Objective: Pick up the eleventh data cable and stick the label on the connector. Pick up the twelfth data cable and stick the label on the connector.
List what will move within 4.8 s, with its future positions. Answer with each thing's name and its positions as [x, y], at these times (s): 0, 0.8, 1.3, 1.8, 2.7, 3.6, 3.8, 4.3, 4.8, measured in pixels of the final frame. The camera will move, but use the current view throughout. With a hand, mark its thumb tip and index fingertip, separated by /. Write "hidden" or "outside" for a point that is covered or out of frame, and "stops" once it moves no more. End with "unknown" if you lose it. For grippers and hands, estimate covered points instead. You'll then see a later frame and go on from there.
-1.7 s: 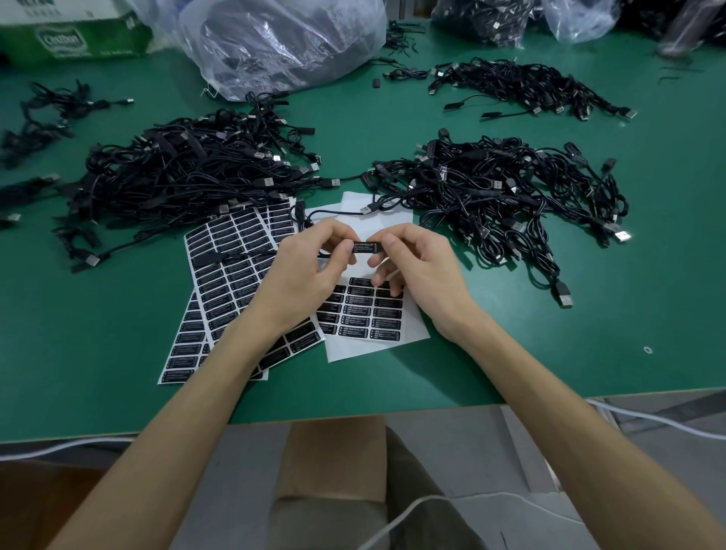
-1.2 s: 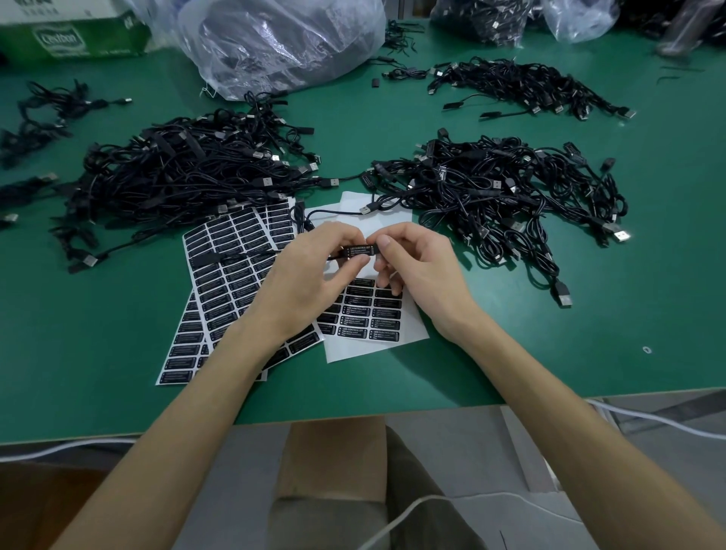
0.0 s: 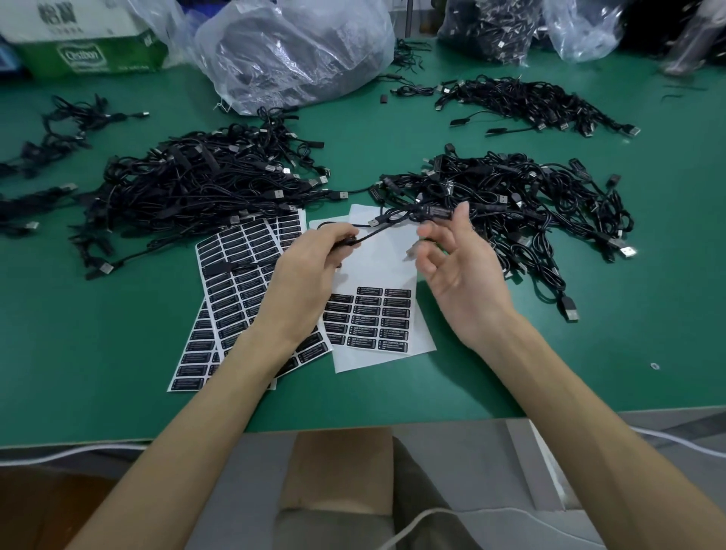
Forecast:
bundled black USB cable: [361, 237] [385, 243] hidden hidden hidden hidden hidden hidden hidden
bundled black USB cable: hidden hidden hidden hidden hidden [404, 255] [389, 251] [368, 256] [334, 299]
uncoiled black USB cable: [270, 263] [270, 263] [325, 258] [310, 227] [290, 189] [336, 207] stops
left hand: [342, 254]/[352, 232] [365, 250]/[358, 235] [313, 250]/[321, 255] [342, 247]/[331, 248] [263, 170]/[259, 148] [431, 255]/[430, 236] [370, 198]/[388, 216] [319, 201]/[348, 208] [345, 216]/[355, 232]
right hand: [457, 205]/[429, 226] [411, 234]/[404, 246] [408, 237]/[419, 217] [391, 257]/[382, 248] [387, 271]/[372, 266] [416, 231]/[389, 250] [398, 243]/[380, 243] [380, 267]/[371, 254] [390, 254]/[377, 259]

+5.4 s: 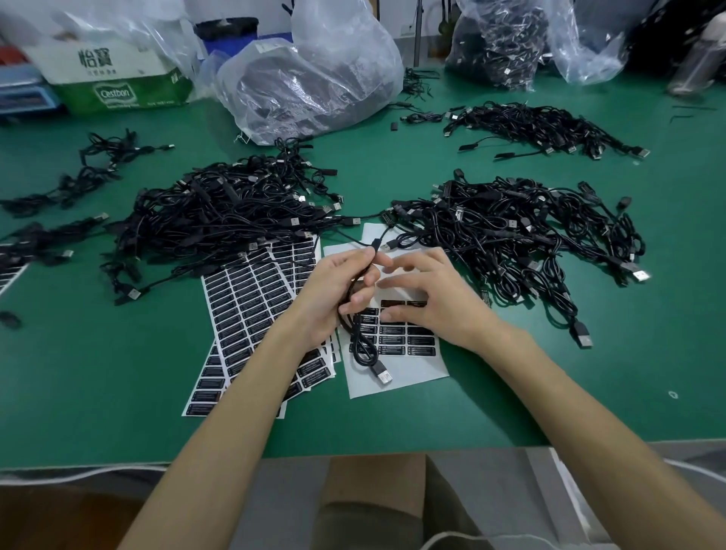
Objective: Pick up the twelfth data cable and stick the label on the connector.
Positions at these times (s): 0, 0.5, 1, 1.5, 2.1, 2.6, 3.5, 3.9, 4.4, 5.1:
small sheet of black labels: [392, 330] [391, 331] [390, 332] [386, 330] [391, 327] [389, 330] [385, 297] stops
left hand: [374, 251]/[390, 265] [374, 252]/[390, 266] [374, 252]/[389, 266] [369, 250]/[387, 263] [369, 249]/[385, 262] [370, 250]/[386, 263] [396, 276]/[390, 255] [397, 272]/[390, 254] stops
right hand: [379, 315]/[377, 285] [377, 314]/[376, 296] [378, 312]/[380, 302] [375, 308]/[374, 291] [384, 301]/[384, 292] [386, 297]/[387, 295] [408, 269]/[401, 263] [405, 270]/[411, 269] stops

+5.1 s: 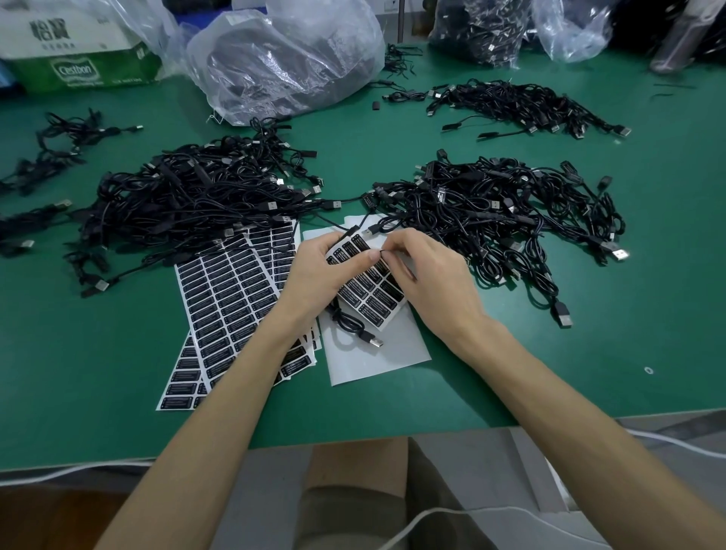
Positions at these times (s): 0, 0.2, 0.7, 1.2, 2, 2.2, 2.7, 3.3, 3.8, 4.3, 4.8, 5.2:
bundled black USB cable: [341, 315] [342, 315] [341, 314] [333, 317] [322, 323] [327, 317] [326, 326] [321, 337] [319, 327] [318, 323] [321, 328] [322, 329]
small sheet of black labels: [366, 281] [367, 281] [366, 279] [361, 290] [378, 325] stops
left hand: [375, 251]/[368, 246] [377, 253]/[368, 248] [374, 248]/[365, 249] [328, 215]/[341, 228] [358, 242]/[386, 260] [365, 254]/[378, 261] [378, 267]/[376, 256] [374, 281]/[382, 263] [376, 267]/[376, 248] [368, 264]/[373, 254] [375, 274]/[374, 260] [377, 273]/[378, 260]
right hand: [389, 251]/[391, 248] [390, 251]/[391, 249] [393, 248]/[395, 249] [402, 240]/[401, 241] [395, 250]/[394, 238] [401, 245]/[400, 231] [397, 253]/[385, 246] [390, 253]/[384, 253] [397, 249]/[391, 245] [393, 256]/[381, 250] [397, 266]/[381, 248] [397, 266]/[381, 248]

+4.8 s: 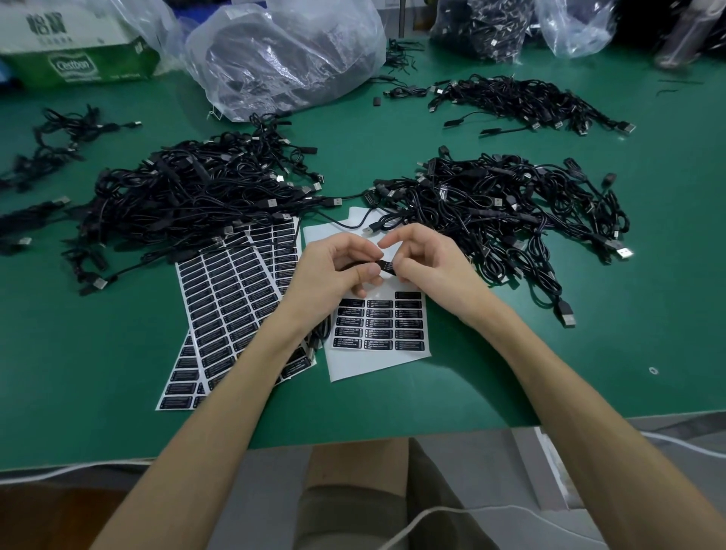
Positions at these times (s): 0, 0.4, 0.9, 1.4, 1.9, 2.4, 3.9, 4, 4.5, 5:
left hand: [376, 272]/[374, 259] [378, 272]/[379, 258] [376, 273]/[379, 259] [377, 274]/[381, 261] [375, 275]/[385, 263] [381, 273]/[383, 267] [367, 264]/[375, 259] [366, 264]/[374, 259] [366, 266]/[376, 261] [358, 252]/[366, 248]
right hand: [399, 264]/[382, 246] [399, 265]/[382, 246] [399, 263]/[382, 248] [398, 265]/[384, 247] [396, 265]/[382, 250] [389, 268]/[381, 254] [388, 268]/[389, 261] [389, 268]/[389, 261] [386, 270]/[388, 265] [379, 256]/[384, 263]

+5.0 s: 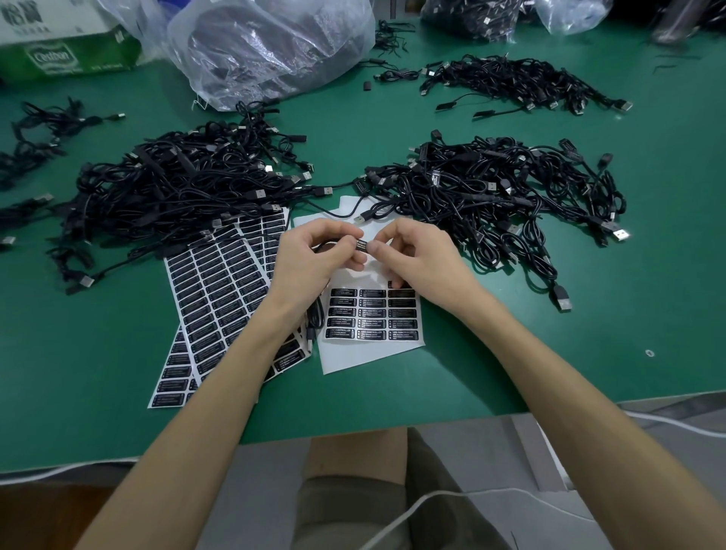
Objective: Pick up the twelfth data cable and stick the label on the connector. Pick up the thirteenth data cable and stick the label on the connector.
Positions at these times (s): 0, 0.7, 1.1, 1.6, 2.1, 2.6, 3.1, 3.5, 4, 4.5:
bundled black USB cable: [315, 312] [316, 311] [345, 264] [346, 268] [396, 231] [422, 199] hidden hidden hidden hidden
left hand: [349, 241]/[357, 237] [364, 242]/[362, 247] [366, 235]/[376, 240] [364, 229]/[361, 241] [351, 219]/[369, 239] [358, 231]/[374, 242] [352, 214]/[365, 212] [265, 178]/[270, 164] [224, 196]/[224, 163] [220, 212]/[211, 202]
right hand: [371, 245]/[376, 252] [375, 242]/[381, 254] [428, 201]/[420, 216] [368, 242]/[365, 240] [408, 218]/[398, 224] [449, 180]/[445, 185] [410, 205]/[396, 195] [397, 219]/[383, 207] [396, 223]/[381, 212] [395, 223]/[380, 214]

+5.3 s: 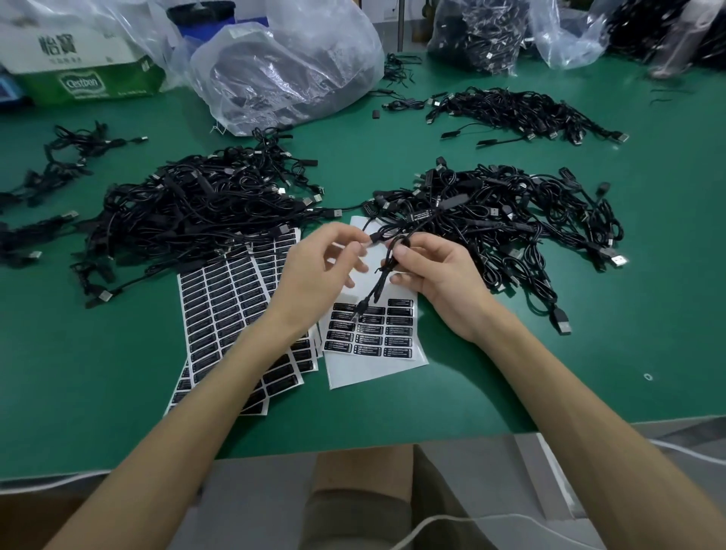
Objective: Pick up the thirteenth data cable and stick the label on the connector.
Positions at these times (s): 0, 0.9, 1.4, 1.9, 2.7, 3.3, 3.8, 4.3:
bundled black USB cable: [391, 259] [362, 299] [334, 312] [333, 314] [334, 313] [335, 312] [330, 299] [333, 301]
small sheet of black labels: [370, 329] [370, 329] [370, 329] [370, 329] [358, 326] [360, 320] [356, 324] [361, 315]
left hand: [353, 246]/[364, 241] [394, 235]/[401, 247] [365, 231]/[373, 249] [354, 244]/[371, 252] [356, 245]/[368, 258] [356, 244]/[369, 256] [339, 233]/[355, 240] [344, 234]/[361, 243]
right hand: [395, 251]/[392, 251] [372, 284]/[374, 279] [405, 242]/[388, 250] [386, 279]/[377, 273] [374, 305]/[372, 272] [373, 302]/[376, 278] [370, 320]/[369, 279] [374, 306]/[370, 275]

